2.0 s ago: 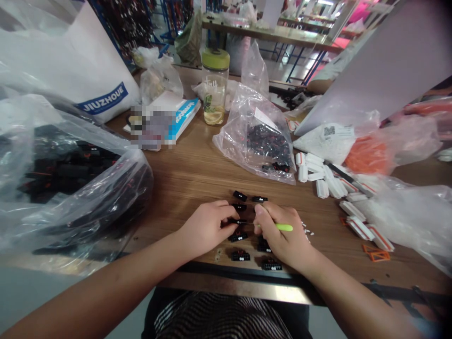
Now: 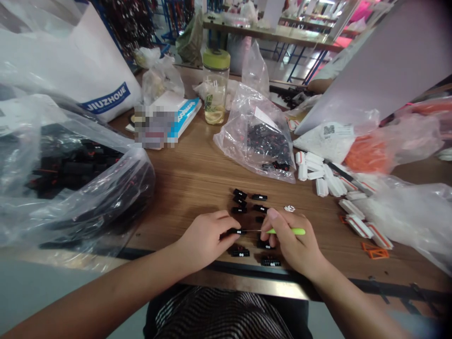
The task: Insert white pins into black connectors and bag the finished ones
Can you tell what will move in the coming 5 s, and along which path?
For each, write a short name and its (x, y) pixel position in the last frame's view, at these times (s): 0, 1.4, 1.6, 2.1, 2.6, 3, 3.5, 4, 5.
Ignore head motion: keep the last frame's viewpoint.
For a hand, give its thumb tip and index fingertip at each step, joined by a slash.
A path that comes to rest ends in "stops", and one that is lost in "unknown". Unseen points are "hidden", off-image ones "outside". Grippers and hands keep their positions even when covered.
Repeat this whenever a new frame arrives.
green-handled pin tool: (287, 231) (283, 237) (283, 237) (277, 247) (312, 257) (294, 271) (290, 272) (289, 270) (283, 269)
black connector: (236, 232) (236, 230) (236, 231) (236, 230) (239, 220) stops
left hand: (235, 234)/(240, 231) (235, 233)/(239, 232) (235, 233)/(238, 231) (235, 234)/(240, 232) (238, 245)/(241, 233) (237, 254)/(242, 251) stops
right hand: (267, 213)/(263, 236) (262, 218)/(259, 240) (263, 218)/(260, 239) (255, 225)/(256, 245) (286, 233)/(279, 256) (272, 249)/(266, 271) (269, 249)/(263, 270) (264, 248)/(263, 271) (257, 244)/(258, 267)

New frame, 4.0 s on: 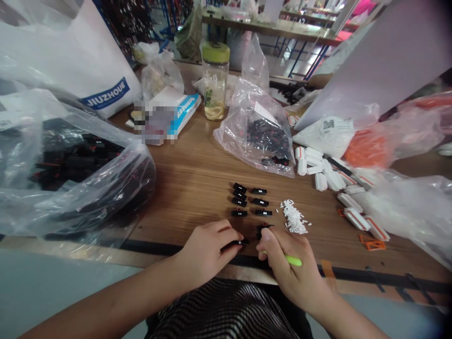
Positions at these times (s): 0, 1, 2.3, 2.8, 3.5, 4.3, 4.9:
green-handled pin tool: (288, 259) (282, 258) (333, 288) (323, 289) (334, 290) (338, 263) (327, 260)
black connector: (239, 243) (240, 242) (237, 227) stops
left hand: (238, 246)/(242, 242) (237, 246)/(240, 243) (267, 258)/(270, 255) (264, 258)/(269, 255) (265, 258)/(270, 254) (266, 259)/(271, 255) (262, 247)/(267, 243)
right hand: (264, 238)/(262, 260) (257, 234)/(258, 257) (311, 258)/(301, 282) (296, 258)/(297, 283) (312, 259)/(302, 281) (324, 236)/(310, 256) (311, 233)/(297, 252)

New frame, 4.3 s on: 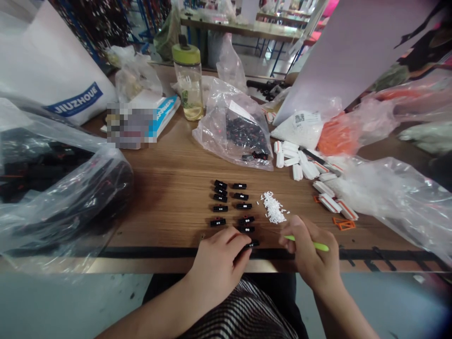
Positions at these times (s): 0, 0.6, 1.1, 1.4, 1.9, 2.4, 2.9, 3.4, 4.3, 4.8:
green-handled pin tool: (306, 242) (296, 241) (297, 248) (297, 248) (297, 249) (294, 251) (293, 248) (296, 250) (297, 228) (290, 231)
left hand: (246, 248)/(250, 244) (242, 238)/(247, 234) (240, 237)/(246, 233) (240, 238)/(246, 233) (240, 236)/(245, 232) (240, 237)/(245, 233) (240, 237)/(245, 233) (241, 236)/(245, 232) (237, 232)/(243, 226) (239, 224)/(244, 220)
right hand: (293, 220)/(284, 240) (282, 218)/(273, 238) (282, 224)/(273, 245) (281, 224)/(273, 246) (284, 224)/(274, 245) (280, 226)/(271, 247) (275, 224)/(269, 244) (281, 225)/(271, 247) (282, 206)/(272, 227) (276, 210)/(266, 228)

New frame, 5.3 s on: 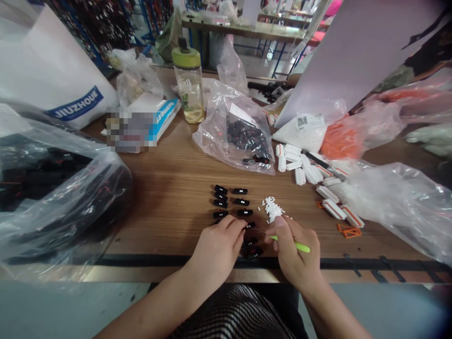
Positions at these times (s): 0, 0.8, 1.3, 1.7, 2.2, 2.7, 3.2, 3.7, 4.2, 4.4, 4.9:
green-handled pin tool: (292, 244) (292, 246) (284, 232) (295, 243) (291, 241) (287, 239) (286, 214) (287, 221) (286, 223) (285, 224) (280, 227)
left hand: (239, 230)/(245, 227) (240, 231)/(245, 227) (239, 231)/(246, 228) (239, 231)/(245, 227) (239, 231)/(245, 227) (239, 231)/(245, 227) (236, 213)/(239, 210) (238, 216)/(236, 214) stops
right hand: (274, 220)/(266, 239) (273, 222)/(269, 243) (263, 213)/(261, 233) (279, 218)/(271, 239) (276, 218)/(269, 239) (266, 218)/(265, 238) (272, 194)/(268, 215) (273, 201)/(265, 220) (271, 202)/(264, 221) (269, 203)/(263, 221) (260, 208)/(261, 226)

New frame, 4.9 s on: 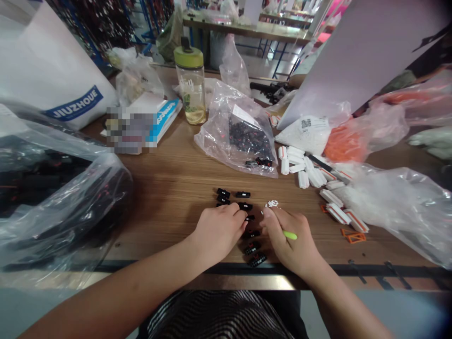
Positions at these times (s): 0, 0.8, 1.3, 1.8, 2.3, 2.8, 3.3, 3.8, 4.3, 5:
green-handled pin tool: (285, 234) (284, 226) (287, 230) (284, 227) (286, 210) (287, 216) (281, 215) (282, 214) (281, 216) (279, 218)
left hand: (242, 221)/(240, 219) (243, 221)/(240, 221) (244, 221)/(240, 221) (243, 221)/(240, 222) (243, 212)/(242, 209) stops
right hand: (264, 213)/(266, 232) (267, 208)/(265, 227) (271, 208)/(264, 228) (263, 207)/(261, 226) (274, 189)/(268, 209) (274, 194)/(265, 215) (267, 196)/(260, 214) (267, 194)/(261, 213) (264, 196)/(259, 214) (260, 197)/(257, 216)

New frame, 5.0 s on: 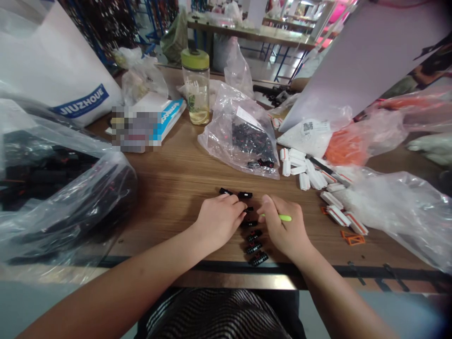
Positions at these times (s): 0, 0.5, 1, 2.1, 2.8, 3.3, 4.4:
green-handled pin tool: (281, 218) (284, 192) (285, 199) (279, 201) (282, 202) (277, 203) (336, 212)
left hand: (243, 211)/(242, 211) (246, 210)/(245, 206) (242, 199)/(242, 198) (242, 200)/(241, 199) (242, 200)/(241, 199) (242, 199)/(241, 199) (248, 223)/(244, 214)
right hand: (263, 197)/(259, 216) (274, 175)/(268, 191) (273, 179)/(264, 197) (265, 183)/(260, 201) (269, 183)/(260, 202) (264, 184)/(258, 202) (330, 192)/(314, 207)

